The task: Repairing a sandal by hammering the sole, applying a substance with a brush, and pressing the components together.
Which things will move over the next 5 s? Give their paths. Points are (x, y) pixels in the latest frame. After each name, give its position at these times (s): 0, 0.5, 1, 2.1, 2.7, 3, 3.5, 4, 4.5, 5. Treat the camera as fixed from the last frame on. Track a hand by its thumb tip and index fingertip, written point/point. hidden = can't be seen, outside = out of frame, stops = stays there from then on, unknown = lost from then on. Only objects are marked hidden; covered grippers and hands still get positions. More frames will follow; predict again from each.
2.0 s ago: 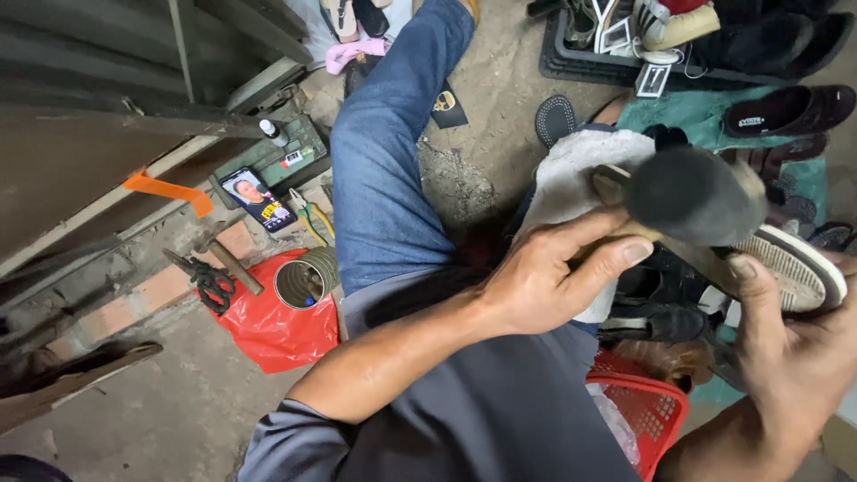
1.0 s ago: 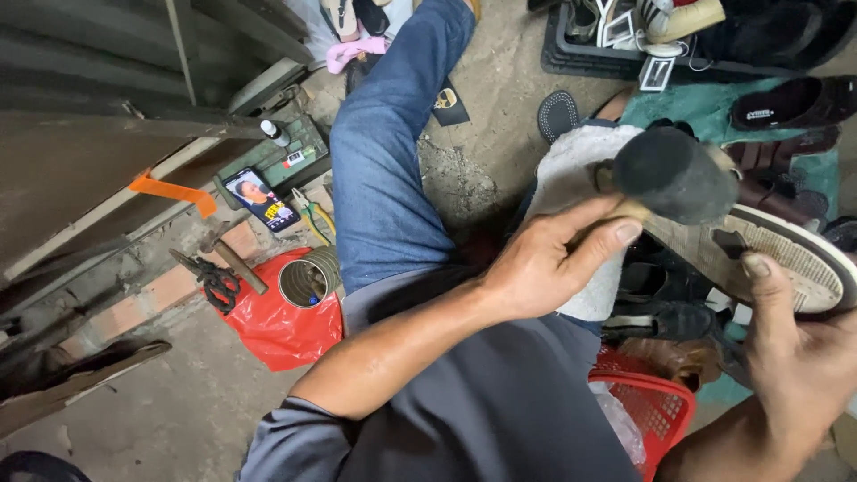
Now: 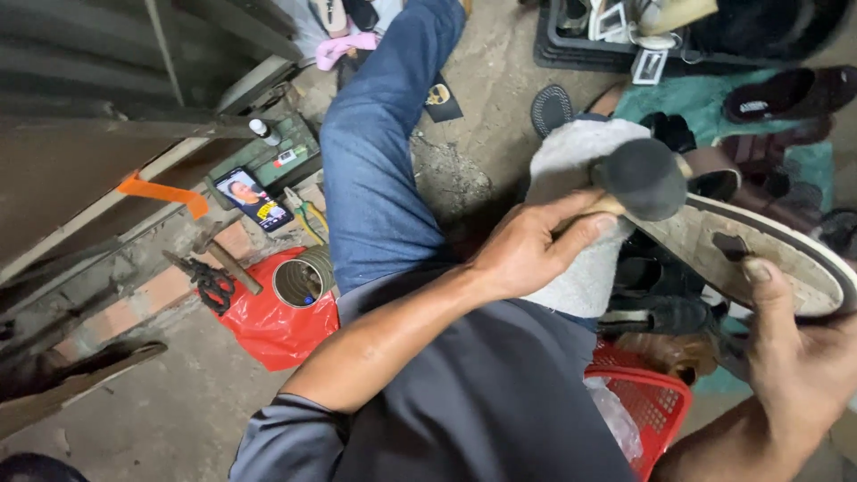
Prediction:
black rubber mallet with wooden handle: (636, 183) (629, 176) (608, 158) (589, 141) (582, 146) (581, 147) (592, 158) (579, 155) (550, 124) (574, 130)
brown strap sandal with white-edged sole: (730, 244) (726, 243) hidden (719, 247) (703, 264) (693, 263) (698, 260) (694, 258) (651, 224) (655, 229)
left hand: (599, 222)/(613, 192) (594, 218)/(604, 188) (582, 206)/(592, 182) (569, 186)/(574, 162) (560, 181)/(568, 163) (560, 183)/(567, 166) (570, 191)/(574, 167) (560, 186)/(566, 173) (534, 159)/(531, 139) (552, 172)/(551, 136)
right hand: (760, 259)/(796, 249) (761, 257)/(831, 236) unknown

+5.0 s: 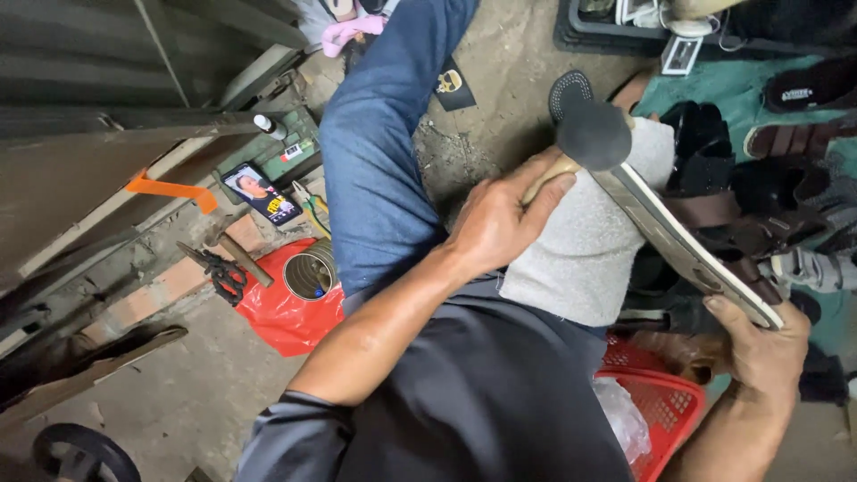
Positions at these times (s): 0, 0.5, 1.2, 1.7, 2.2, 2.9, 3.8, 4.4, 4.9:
black rubber mallet with wooden handle: (589, 141) (610, 162) (599, 141) (579, 129) (576, 134) (563, 162) (635, 175) (632, 163) (651, 162)
brown strap sandal with white-edged sole: (676, 234) (689, 243) (658, 184) (646, 179) (648, 180) (667, 230) (680, 230) (687, 238) (690, 241)
left hand: (563, 187)/(565, 144) (581, 203)/(582, 163) (569, 191)/(579, 165) (555, 170)/(565, 144) (551, 163)/(564, 152) (544, 194)/(547, 168) (601, 205)/(608, 164) (603, 194)/(603, 153) (607, 196)/(610, 154)
right hand: (709, 293)/(730, 276) (684, 287)/(823, 226) (618, 188)/(653, 186) (622, 187)/(654, 183) (625, 190)/(647, 178) (562, 220)/(601, 184) (741, 254)/(743, 239) (746, 269)/(752, 246) (745, 272)/(748, 249)

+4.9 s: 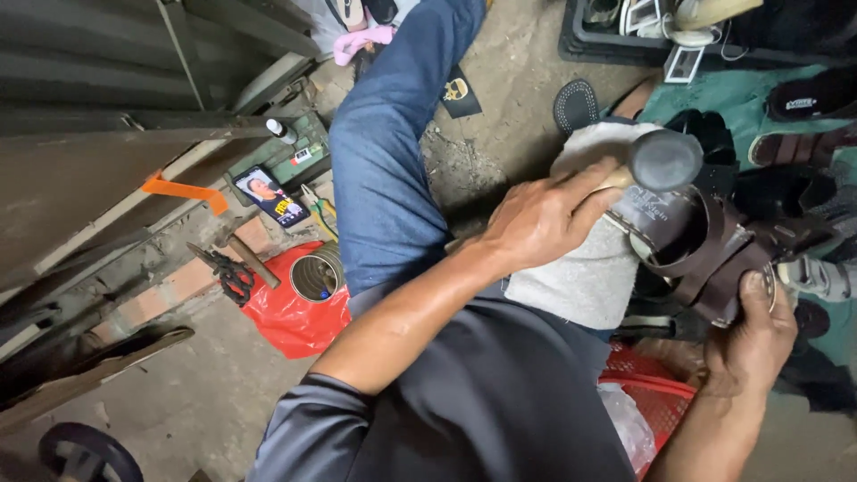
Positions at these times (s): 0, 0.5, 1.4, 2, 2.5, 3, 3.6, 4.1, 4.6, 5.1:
black rubber mallet with wooden handle: (653, 165) (620, 136) (610, 196) (628, 211) (635, 201) (638, 174) (623, 169) (661, 137) (678, 184) (705, 253)
brown strap sandal with white-edged sole: (694, 246) (682, 237) (678, 239) (671, 232) (675, 237) (672, 233) (678, 234) (658, 182) (634, 146) (641, 156)
left hand: (609, 198)/(613, 158) (588, 177)/(586, 139) (575, 220)/(584, 189) (591, 240)/(600, 203) (594, 230)/(603, 190) (597, 204)/(598, 161) (590, 202)/(591, 169) (626, 175)/(633, 139) (638, 215)/(646, 182) (647, 270)/(669, 230)
right hand: (748, 277)/(751, 255) (743, 278)/(751, 254) (743, 275)/(735, 270) (725, 274)/(729, 263) (723, 270)/(724, 253) (722, 267)/(722, 245) (724, 272)/(718, 240) (669, 229)/(690, 204) (667, 229)/(682, 205) (663, 230)/(667, 224)

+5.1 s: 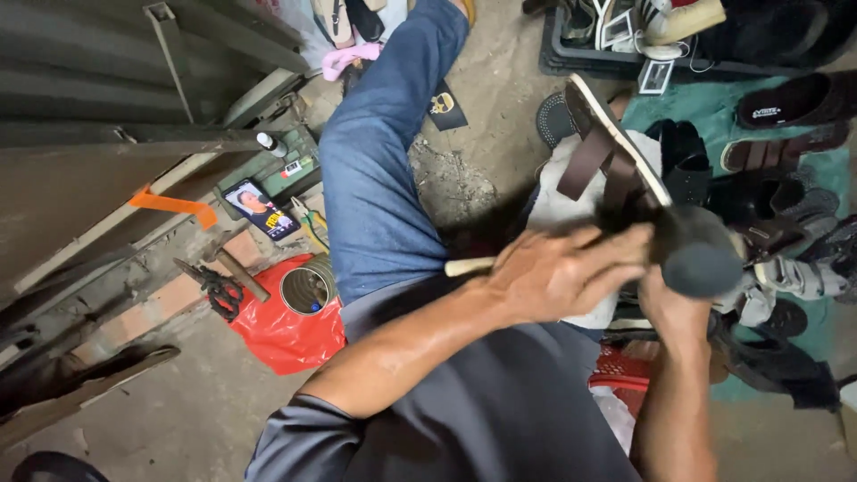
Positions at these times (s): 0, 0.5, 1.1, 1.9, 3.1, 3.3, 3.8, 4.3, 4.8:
black rubber mallet with wooden handle: (683, 250) (676, 251) (671, 211) (639, 170) (629, 145) (616, 130) (616, 175) (622, 315) (692, 413)
brown strap sandal with white-edged sole: (621, 163) (619, 161) (621, 152) (647, 217) (634, 202) (635, 193) (645, 233) (668, 320) (658, 228)
left hand: (630, 269)/(650, 230) (626, 270)/(649, 229) (616, 243)/(628, 202) (597, 208)/(606, 169) (600, 178)/(605, 146) (591, 169)/(593, 137) (580, 220)/(602, 192) (557, 346)/(594, 310) (605, 389)/(625, 338)
right hand: (645, 233)/(648, 228) (652, 239)/(657, 220) (652, 236)/(662, 254) (664, 278)/(673, 272) (638, 216)/(668, 200) (639, 221)/(670, 206) (628, 252)/(681, 222) (692, 302)/(735, 300) (712, 276)/(771, 254)

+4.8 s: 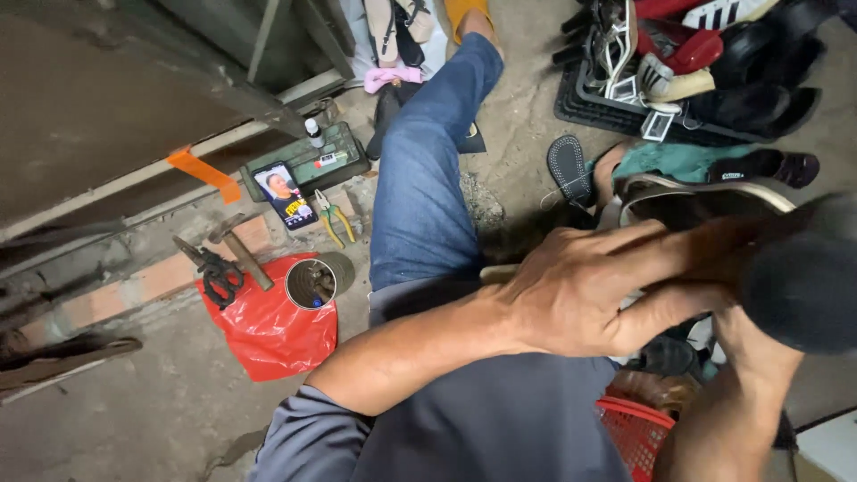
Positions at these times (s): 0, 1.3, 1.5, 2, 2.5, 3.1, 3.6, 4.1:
black rubber mallet with wooden handle: (790, 284) (646, 232) (645, 231) (614, 185) (618, 186) (515, 166) (495, 148) (501, 145)
brown strap sandal with white-edged sole: (696, 212) (709, 295) (704, 303) (688, 286) (676, 281) (631, 241) (636, 220) (639, 206)
left hand: (703, 287)/(731, 232) (662, 231)/(671, 201) (665, 224)/(668, 195) (634, 186)/(637, 177) (626, 181)/(625, 171) (526, 170)/(520, 161) (491, 185)/(494, 158) (512, 186)/(510, 152)
right hand: (743, 250)/(792, 229) (739, 341)/(766, 330) (728, 350)/(746, 326) (726, 344)/(740, 319) (720, 338)/(730, 325) (681, 294)/(677, 284) (682, 256)/(670, 258) (683, 246)/(668, 246)

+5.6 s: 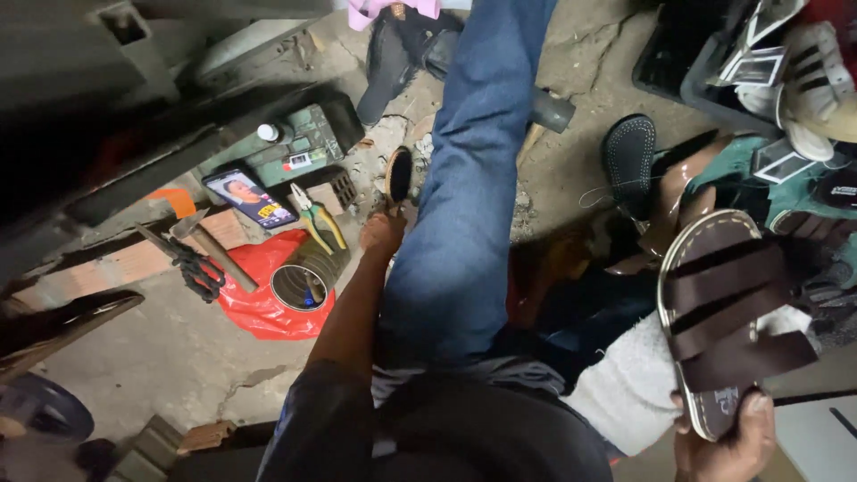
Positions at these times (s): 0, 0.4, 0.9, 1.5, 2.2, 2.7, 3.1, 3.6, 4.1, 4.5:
brown strap sandal with white-edged sole: (726, 319) (723, 323) (699, 311) (704, 390) (726, 410) (726, 402) (722, 399) (745, 398) (763, 361) (809, 437)
yellow wooden shoe brush: (398, 181) (396, 183) (386, 180) (646, 330) (755, 326) (737, 450) (738, 361) (775, 380) (754, 418) (702, 479)
left hand: (404, 216)/(387, 223) (402, 206)/(386, 203) (390, 205)/(388, 192) (602, 349)/(622, 322) (709, 370)/(703, 330) (684, 427)/(695, 410) (666, 388)/(678, 371) (710, 408)/(742, 381) (672, 434)/(702, 420) (645, 481)/(679, 450)
right hand: (758, 399)/(727, 378) (754, 398)/(734, 367) (738, 393)/(725, 393) (738, 464)/(737, 444) (756, 478)/(759, 455) (753, 466)/(757, 446) (754, 459)/(757, 442) (764, 450)/(766, 432) (758, 446)/(768, 431) outside/(757, 444)

